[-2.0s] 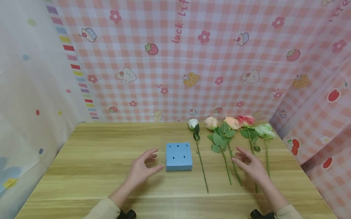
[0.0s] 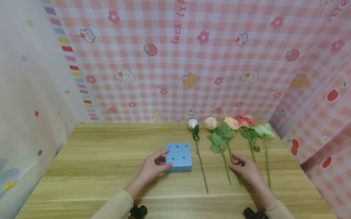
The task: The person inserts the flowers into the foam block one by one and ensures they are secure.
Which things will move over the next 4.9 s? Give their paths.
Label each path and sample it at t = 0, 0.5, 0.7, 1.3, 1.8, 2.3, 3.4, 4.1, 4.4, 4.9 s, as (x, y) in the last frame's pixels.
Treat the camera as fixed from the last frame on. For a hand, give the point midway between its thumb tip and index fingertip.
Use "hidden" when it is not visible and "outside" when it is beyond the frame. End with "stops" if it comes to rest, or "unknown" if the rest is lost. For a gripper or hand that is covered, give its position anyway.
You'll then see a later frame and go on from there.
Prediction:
large peach rose: (228, 144) (228, 144) (229, 144) (232, 132) (218, 122) (199, 112) (172, 106) (164, 112) (164, 113) (163, 116)
right hand: (228, 158) (230, 157) (230, 157) (229, 149) (216, 145) (198, 139) (172, 130) (168, 133) (168, 134) (167, 136)

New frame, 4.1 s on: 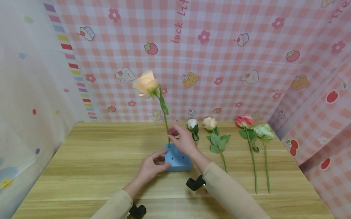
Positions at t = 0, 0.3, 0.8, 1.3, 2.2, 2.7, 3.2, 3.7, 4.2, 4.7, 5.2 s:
right hand: (167, 132) (167, 133) (167, 136) (167, 137) (172, 140) (187, 144) (203, 148) (221, 149) (237, 149) (251, 149) (251, 154)

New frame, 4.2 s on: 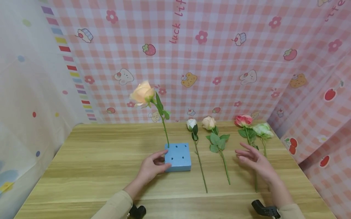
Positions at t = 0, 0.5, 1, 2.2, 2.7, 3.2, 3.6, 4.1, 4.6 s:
red-pink rose: (249, 144) (249, 144) (249, 144) (248, 146) (248, 146) (248, 146) (247, 145) (244, 133) (230, 119)
right hand: (236, 148) (250, 148) (250, 153) (245, 158) (244, 158) (245, 159) (244, 159) (237, 153) (224, 142)

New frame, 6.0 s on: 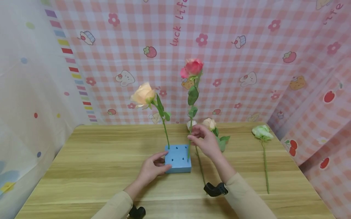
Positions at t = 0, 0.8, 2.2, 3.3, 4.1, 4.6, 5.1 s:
red-pink rose: (193, 105) (181, 104) (181, 114) stops
right hand: (188, 132) (178, 129) (177, 135) (177, 136) (179, 139) (186, 144) (197, 149)

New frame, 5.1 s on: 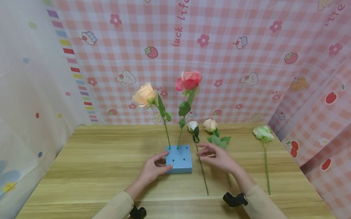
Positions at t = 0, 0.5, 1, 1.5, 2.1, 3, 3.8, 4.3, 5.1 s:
small pale cream rose: (219, 146) (219, 146) (219, 146) (219, 146) (219, 146) (218, 149) (220, 136) (216, 127) (207, 119)
right hand: (198, 150) (213, 150) (226, 151) (226, 155) (223, 157) (221, 160) (218, 152) (212, 144) (201, 138)

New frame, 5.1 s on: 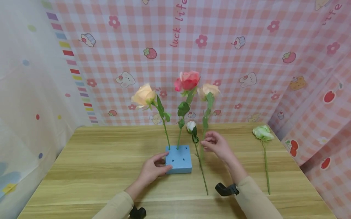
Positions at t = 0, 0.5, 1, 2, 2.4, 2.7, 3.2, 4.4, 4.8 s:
small pale cream rose: (206, 119) (200, 114) (195, 112) (194, 112) (193, 113) (193, 117) stops
right hand: (201, 138) (194, 134) (189, 132) (188, 131) (187, 132) (186, 134) (186, 137) (186, 138) (189, 141)

